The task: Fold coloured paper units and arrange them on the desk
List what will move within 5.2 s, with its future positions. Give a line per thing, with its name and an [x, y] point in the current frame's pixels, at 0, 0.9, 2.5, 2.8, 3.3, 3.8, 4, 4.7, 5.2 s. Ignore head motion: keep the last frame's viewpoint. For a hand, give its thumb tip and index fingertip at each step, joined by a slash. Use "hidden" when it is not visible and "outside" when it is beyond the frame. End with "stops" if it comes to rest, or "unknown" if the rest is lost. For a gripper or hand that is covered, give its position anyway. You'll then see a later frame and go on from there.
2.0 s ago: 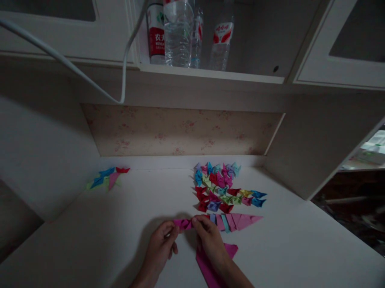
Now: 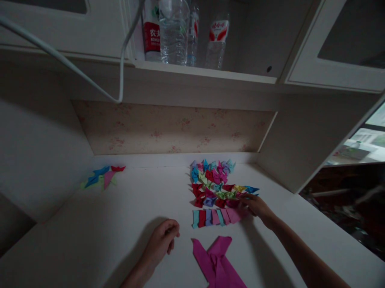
blue folded paper unit: [92, 181] [92, 181] hidden [116, 187] [156, 221] [161, 225] [161, 224] stops

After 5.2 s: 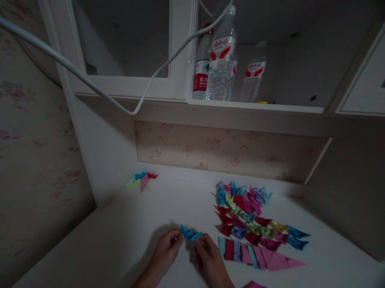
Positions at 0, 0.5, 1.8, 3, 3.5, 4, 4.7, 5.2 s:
blue folded paper unit: [191, 234] [190, 233] [191, 231] [190, 235] [191, 235] [188, 229] [269, 268] [297, 250]
left hand: [185, 234]/[185, 240] [183, 231]/[182, 236] [184, 231]/[184, 233] [182, 229]/[183, 235] [187, 235]/[186, 240] [186, 236]/[184, 243] [255, 257]/[257, 265] [288, 241]/[284, 242]
right hand: [196, 239]/[196, 247] [195, 240]/[197, 252] [197, 239]/[197, 249] [196, 238]/[196, 252] [200, 236]/[196, 249] [201, 226]/[197, 236] [289, 280]/outside outside

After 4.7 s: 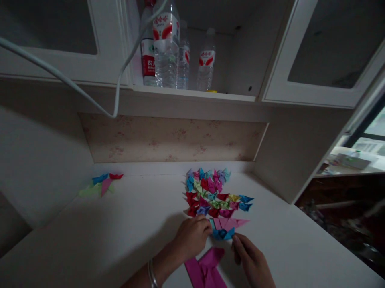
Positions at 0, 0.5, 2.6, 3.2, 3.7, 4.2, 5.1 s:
blue folded paper unit: [223, 234] [244, 213] [236, 214] stops
red folded paper unit: [116, 176] [116, 176] [116, 176] [116, 176] [115, 176] [121, 178] [170, 235]
left hand: [211, 229]/[213, 235] [237, 208]/[235, 210] [154, 239]/[145, 252] [154, 237]/[148, 250] unknown
right hand: [234, 238]/[231, 247] [245, 249]/[240, 253] [234, 251]/[233, 250] [130, 205]/[128, 208] [107, 189]/[110, 183] [116, 190]/[117, 186] [180, 243]/[170, 240]

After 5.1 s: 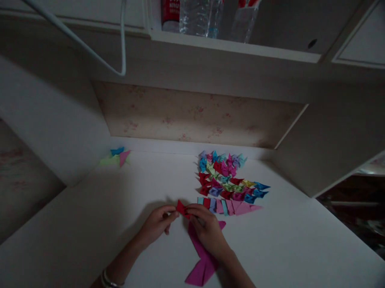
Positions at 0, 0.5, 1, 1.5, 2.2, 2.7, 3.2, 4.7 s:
red folded paper unit: [183, 210] [177, 207] [177, 212] [178, 208] [178, 209] [178, 212] [181, 210] [218, 211]
left hand: [180, 214]/[181, 216] [175, 209]/[176, 209] [176, 211]/[175, 214] [173, 208]/[173, 210] [174, 210]/[172, 213] [173, 210]/[174, 214] [174, 211]/[175, 212] [175, 216]/[177, 212]
right hand: [194, 218]/[184, 214] [190, 214]/[179, 212] [188, 211]/[182, 212] [187, 214]/[185, 210] [189, 214]/[184, 212] [188, 215]/[183, 212] [190, 209]/[187, 204] [232, 213]/[227, 217]

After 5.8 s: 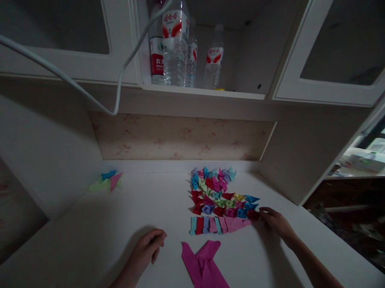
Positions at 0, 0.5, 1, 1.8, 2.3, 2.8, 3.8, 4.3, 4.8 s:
pink paper triangle: [114, 181] [114, 181] [114, 181] [114, 178] [119, 175] [139, 178] [171, 201] stops
left hand: [166, 233]/[166, 239] [167, 235]/[167, 240] [161, 232]/[165, 234] [126, 183]/[124, 185] [116, 187]/[115, 188] [137, 197]/[138, 196] [168, 226]/[169, 230] [168, 226]/[168, 232] [170, 228]/[170, 234]
right hand: [261, 210]/[259, 211] [222, 228]/[219, 229] [158, 229]/[153, 237] stops

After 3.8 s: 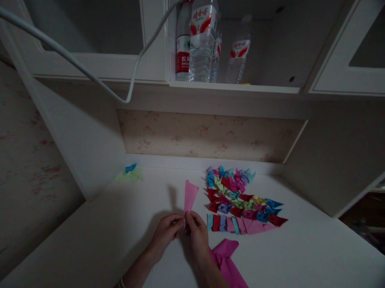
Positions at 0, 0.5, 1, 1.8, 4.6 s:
pink paper triangle: [190, 196] [190, 196] [191, 197] [169, 214] [267, 227]
left hand: [187, 219]/[187, 223] [187, 219]/[186, 225] [189, 221]/[188, 226] [159, 202]/[163, 203] [195, 206]/[192, 218]
right hand: [188, 213]/[185, 218] [188, 213]/[185, 218] [190, 213]/[188, 217] [179, 227]/[181, 230] [184, 214]/[178, 223]

